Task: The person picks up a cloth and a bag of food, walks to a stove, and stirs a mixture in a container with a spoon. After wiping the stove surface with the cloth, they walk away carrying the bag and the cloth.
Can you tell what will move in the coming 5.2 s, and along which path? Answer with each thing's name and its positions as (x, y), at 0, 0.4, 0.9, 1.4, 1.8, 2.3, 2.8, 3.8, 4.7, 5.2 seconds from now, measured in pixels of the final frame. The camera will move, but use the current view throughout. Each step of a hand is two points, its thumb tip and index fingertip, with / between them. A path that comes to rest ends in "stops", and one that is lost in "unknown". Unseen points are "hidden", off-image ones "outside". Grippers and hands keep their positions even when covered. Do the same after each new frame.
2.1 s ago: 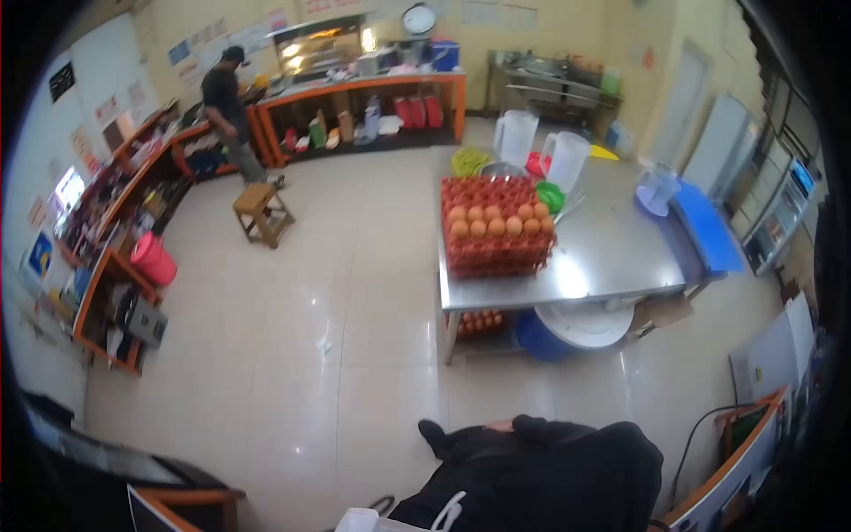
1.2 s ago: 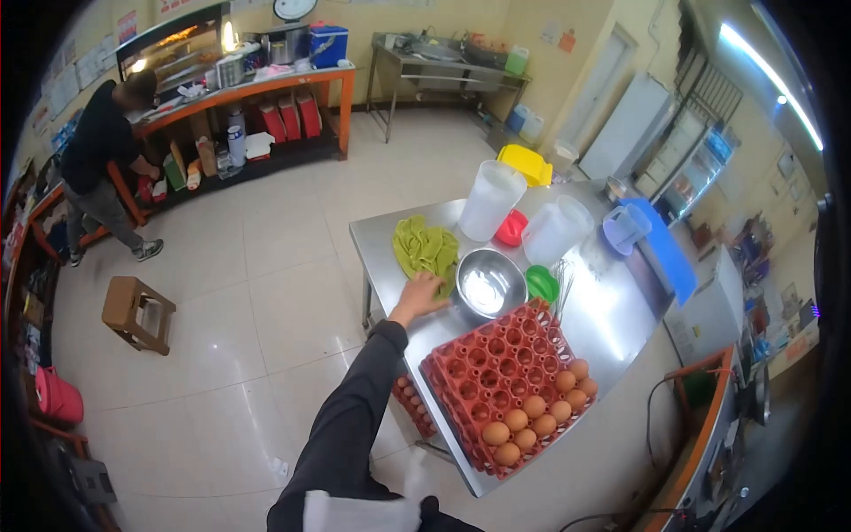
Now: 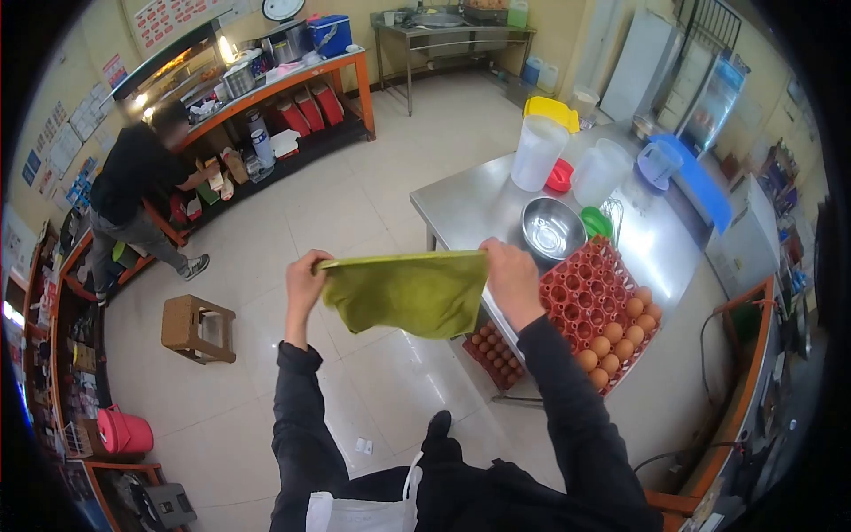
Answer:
green cloth: (404, 293) (385, 345) (537, 416) (604, 488) (647, 509) (685, 489) (694, 481) (680, 498) (703, 465) (694, 455)
left hand: (324, 269)/(328, 260) (285, 323)/(293, 329) (584, 448)/(601, 443) (667, 524)/(678, 525) (699, 530)/outside (729, 478)/(732, 478) (731, 469)/(728, 470) (723, 493)/(719, 495) (739, 487)/(736, 488) (735, 479)/(731, 478)
right hand: (495, 261)/(490, 254) (540, 294)/(531, 290) (579, 463)/(587, 454) outside outside (711, 527)/(715, 527) (720, 505)/(723, 511) (709, 526)/(710, 523) (705, 531)/outside (707, 528)/(705, 529)

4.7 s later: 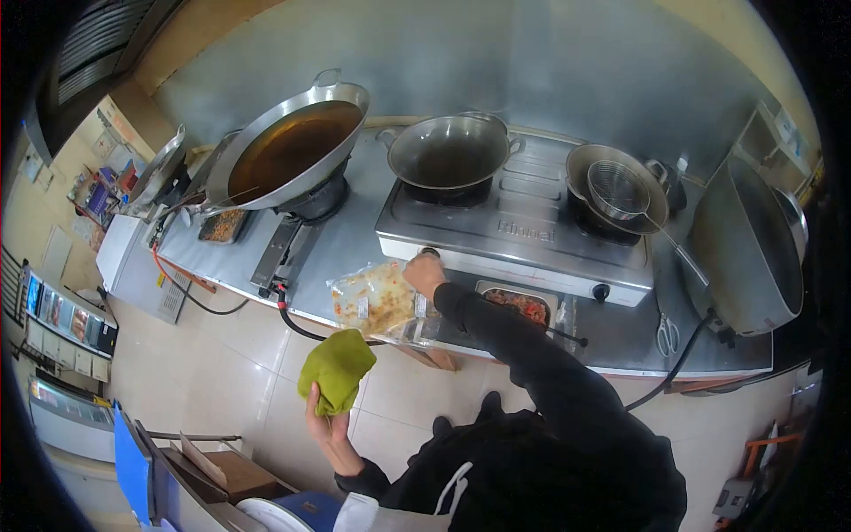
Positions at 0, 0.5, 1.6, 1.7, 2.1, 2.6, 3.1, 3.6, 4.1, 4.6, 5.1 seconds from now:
green cloth: (336, 370) (335, 395) (370, 146) (372, 143) (389, 137) (389, 166) (390, 168) (392, 171) (394, 173) (392, 170) (383, 178)
long black spoon: (552, 330) (552, 330) (552, 330) (552, 330) (552, 330) (552, 330) (552, 330) (552, 330) (533, 345) (504, 346) (498, 341)
left hand: (315, 387)/(322, 367) (312, 411)/(316, 397) (360, 145)/(366, 138) (363, 139)/(371, 133) (382, 137)/(379, 135) (385, 154)/(372, 168) (389, 153)/(387, 156) (387, 156)/(387, 161) (389, 158)/(389, 162) (387, 157)/(382, 161) (373, 163)/(370, 172)
right hand: (420, 271)/(422, 267) (413, 263)/(414, 261) (549, 330)/(539, 341) (543, 337)/(533, 348) (542, 348)/(532, 357) (568, 341)/(564, 345) (582, 315)/(587, 313) (560, 308)/(562, 312) (555, 335)/(553, 347) (528, 349)/(524, 356) (522, 345)/(518, 351)

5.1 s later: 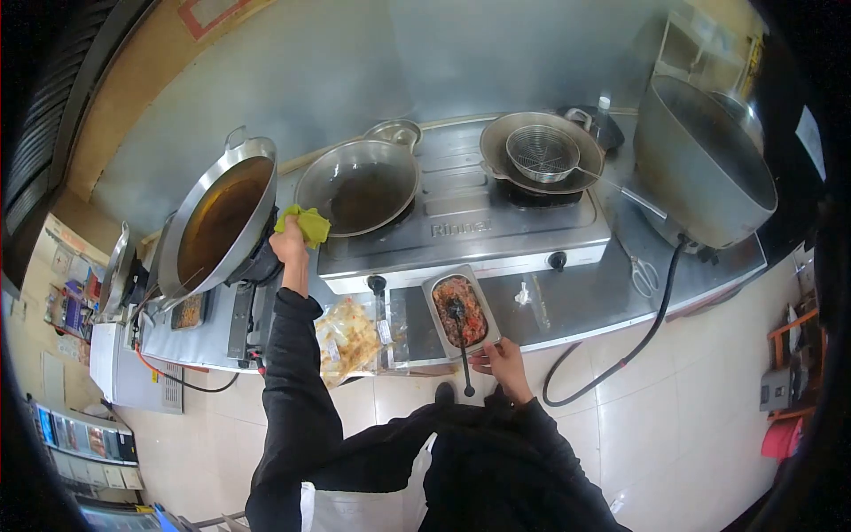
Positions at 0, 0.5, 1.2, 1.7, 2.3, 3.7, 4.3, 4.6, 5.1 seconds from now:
green cloth: (307, 223) (309, 228) (291, 262) (307, 327) (349, 374) (349, 377) (342, 399) (323, 424) (313, 467)
small two-handled steel wok: (356, 188) (359, 187) (345, 207) (358, 263) (389, 310) (401, 320) (382, 339) (348, 369) (326, 419)
long black spoon: (463, 346) (462, 346) (457, 341) (470, 335) (514, 316) (568, 324) (564, 348) (504, 362) (494, 350)
left hand: (292, 214)/(293, 222) (296, 216)/(295, 226) (273, 253)/(278, 259) (289, 326)/(292, 326) (333, 373)/(332, 370) (335, 378)/(332, 374) (324, 400)/(325, 393) (305, 425)/(310, 420) (298, 469)/(301, 463)
right hand: (488, 342)/(486, 349) (494, 335)/(489, 335) (488, 338)/(489, 335) (470, 371)/(475, 357) (536, 347)/(524, 343) (586, 353)/(571, 349) (581, 376)/(568, 372) (532, 376)/(528, 368) (522, 359)/(518, 350)

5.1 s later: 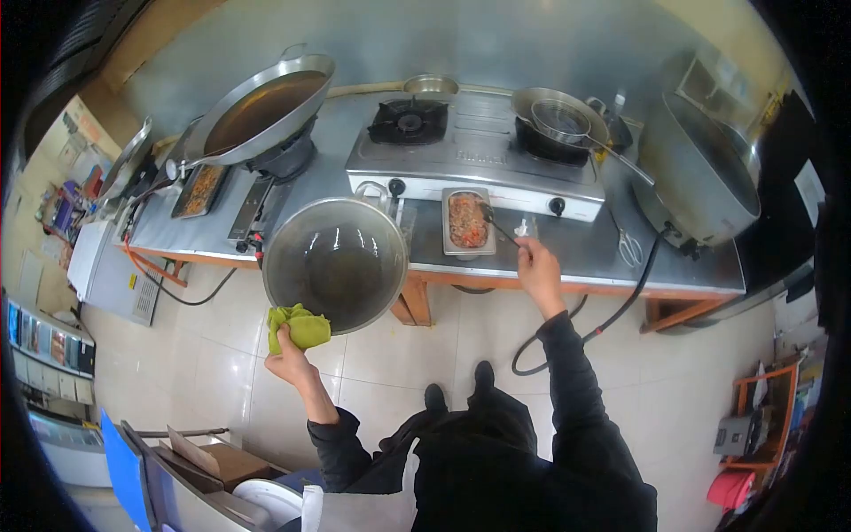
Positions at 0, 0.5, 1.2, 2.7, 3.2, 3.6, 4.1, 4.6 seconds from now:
green cloth: (299, 327) (302, 301) (349, 243) (361, 239) (334, 275) (323, 300) (320, 306) (327, 303)
small two-handled steel wok: (335, 265) (343, 235) (398, 196) (416, 197) (379, 218) (358, 238) stops
long black spoon: (503, 230) (515, 230) (545, 248) (565, 264) (544, 245) (501, 204) (498, 233) (493, 225)
left hand: (283, 324)/(287, 323) (286, 297)/(289, 300) (336, 235)/(330, 237) (347, 228)/(344, 233) (319, 266)/(319, 270) (305, 295)/(307, 298) stops
right hand: (524, 249)/(520, 242) (534, 256)/(530, 248) (558, 275)/(554, 267) (577, 296)/(572, 286) (559, 270)/(556, 261) (522, 221)/(514, 212) (523, 246)/(516, 243) (520, 223)/(510, 219)

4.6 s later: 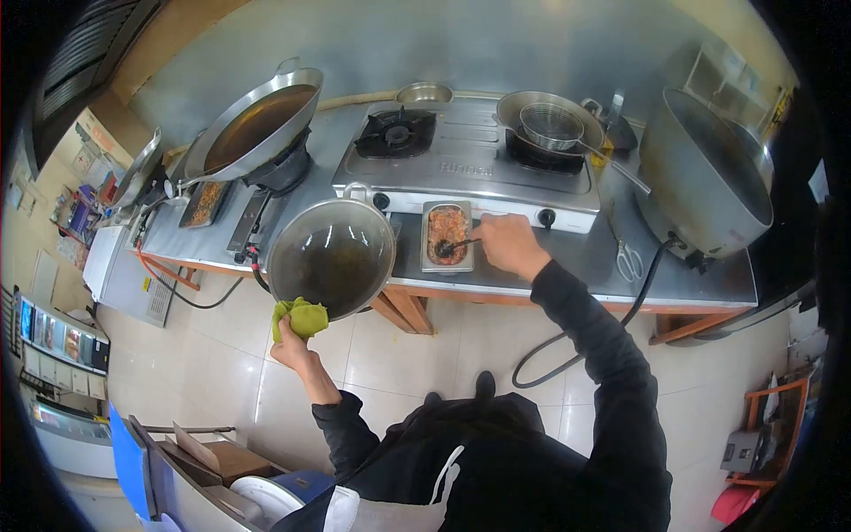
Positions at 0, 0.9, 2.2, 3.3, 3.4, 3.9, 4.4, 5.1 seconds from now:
green cloth: (302, 318) (300, 318) (305, 312) (332, 270) (335, 268) (342, 258) (346, 257) (332, 280)
small two-handled steel wok: (331, 259) (330, 258) (338, 250) (377, 222) (380, 221) (390, 213) (394, 213) (381, 225)
long black spoon: (461, 243) (457, 221) (446, 231) (474, 202) (474, 201) (477, 194) (480, 190) (496, 187)
left hand: (284, 315)/(288, 316) (282, 316)/(286, 316) (287, 308)/(290, 310) (319, 264)/(318, 264) (323, 262)/(321, 262) (335, 253)/(328, 255) (340, 254)/(333, 256) (316, 272)/(316, 274)
right hand: (490, 241)/(481, 237) (478, 208)/(477, 205) (458, 217)/(463, 217) (496, 207)/(501, 212) (497, 208)/(501, 213) (503, 204)/(502, 208) (509, 201)/(505, 205) (527, 204)/(519, 207)

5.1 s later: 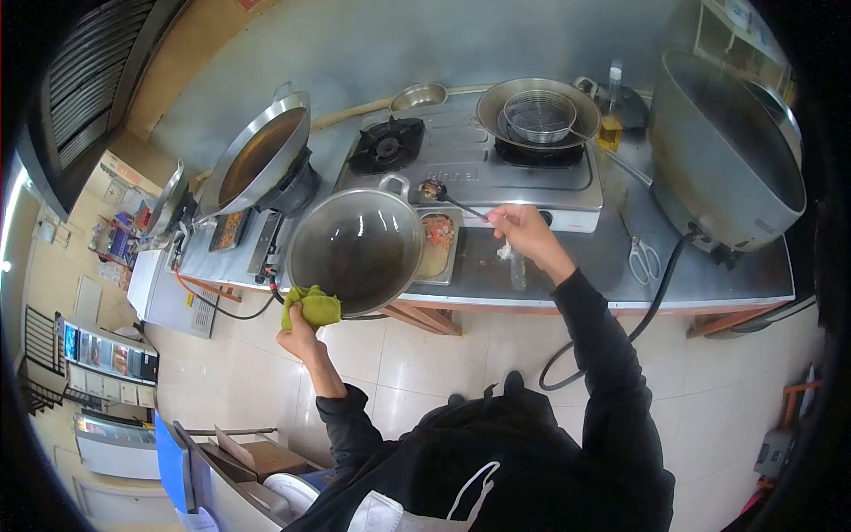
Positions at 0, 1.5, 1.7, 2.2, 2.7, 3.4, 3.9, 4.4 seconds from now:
green cloth: (312, 307) (283, 350) stops
small two-handled steel wok: (355, 251) (301, 294) stops
long black spoon: (457, 203) (428, 250) (432, 236) (431, 251) (424, 243) (432, 257) (425, 260) (426, 228)
left hand: (295, 302)/(299, 302) (266, 349)/(273, 348) stops
right hand: (492, 218)/(488, 221) (454, 254)/(457, 252) (457, 242)/(459, 240) (452, 253)/(454, 254) (449, 248)/(452, 248) (452, 270)/(452, 265) (454, 274)/(452, 267) (444, 234)/(445, 231)

